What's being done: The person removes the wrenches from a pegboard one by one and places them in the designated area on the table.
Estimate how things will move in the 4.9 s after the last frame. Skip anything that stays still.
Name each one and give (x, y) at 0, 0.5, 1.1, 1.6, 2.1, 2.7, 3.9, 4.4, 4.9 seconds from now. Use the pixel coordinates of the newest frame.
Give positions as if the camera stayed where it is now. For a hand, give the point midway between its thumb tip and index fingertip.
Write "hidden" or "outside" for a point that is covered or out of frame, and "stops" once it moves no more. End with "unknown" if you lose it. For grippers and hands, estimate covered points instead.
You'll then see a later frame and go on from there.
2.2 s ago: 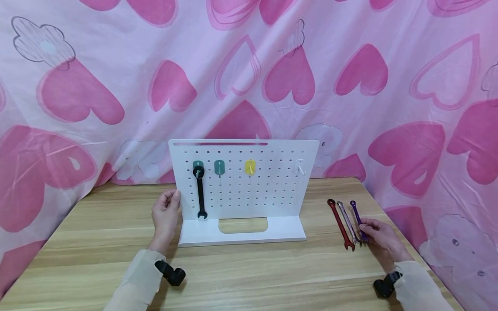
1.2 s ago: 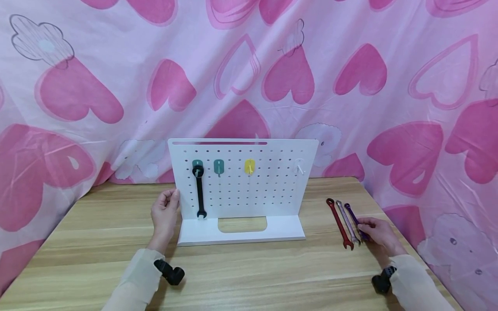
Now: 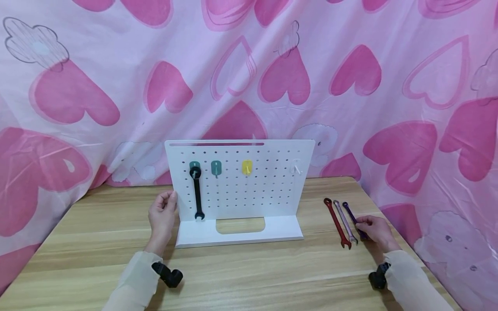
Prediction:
right hand: (361, 225) (361, 226) (360, 227) (361, 227) (360, 228) (362, 227) (340, 210) (322, 207) (305, 207)

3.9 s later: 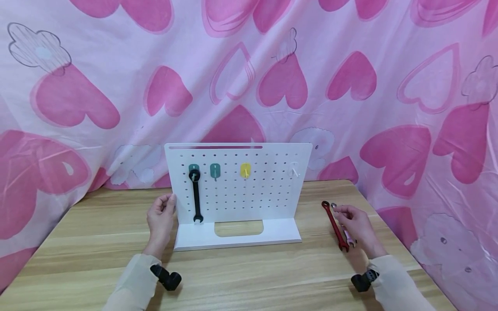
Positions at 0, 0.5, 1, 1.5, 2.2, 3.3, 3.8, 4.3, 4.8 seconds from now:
right hand: (337, 212) (319, 209) (303, 209) (283, 212) (260, 212) (230, 211) (220, 209) (213, 206) (209, 205)

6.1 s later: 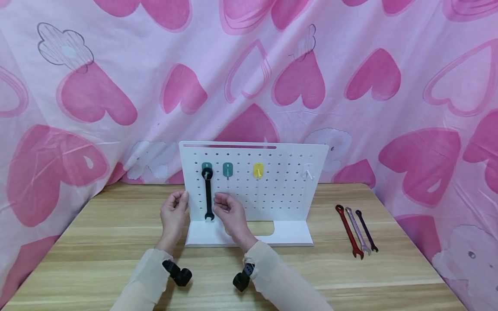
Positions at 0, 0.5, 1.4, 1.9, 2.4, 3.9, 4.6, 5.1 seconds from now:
right hand: (213, 201) (211, 201) (208, 203) (206, 203) (205, 202) stops

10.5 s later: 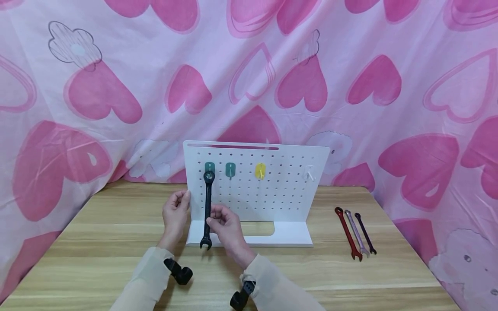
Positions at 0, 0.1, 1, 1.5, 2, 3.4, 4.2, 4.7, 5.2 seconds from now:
large black wrench: (208, 209) (208, 209) (207, 212) (207, 214) (207, 216) (206, 217) (208, 216) (215, 218) (225, 217)
right hand: (206, 216) (206, 216) (207, 218) (206, 219) (206, 222) (206, 220) (207, 219) (215, 222) (224, 222)

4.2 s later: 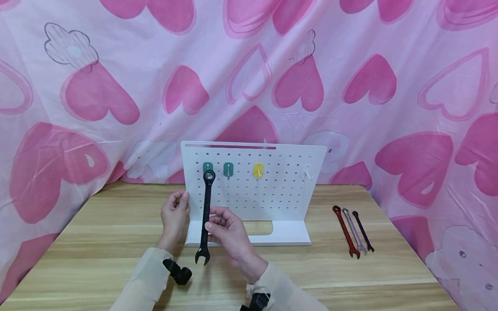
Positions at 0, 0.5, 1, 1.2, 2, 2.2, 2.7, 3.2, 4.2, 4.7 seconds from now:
large black wrench: (206, 216) (214, 218) (224, 217) (228, 217) (244, 218) (248, 219) (256, 221) (264, 224) (291, 225) (304, 227)
right hand: (206, 219) (213, 221) (223, 222) (227, 222) (244, 223) (248, 224) (256, 226) (264, 228) (292, 230) (305, 230)

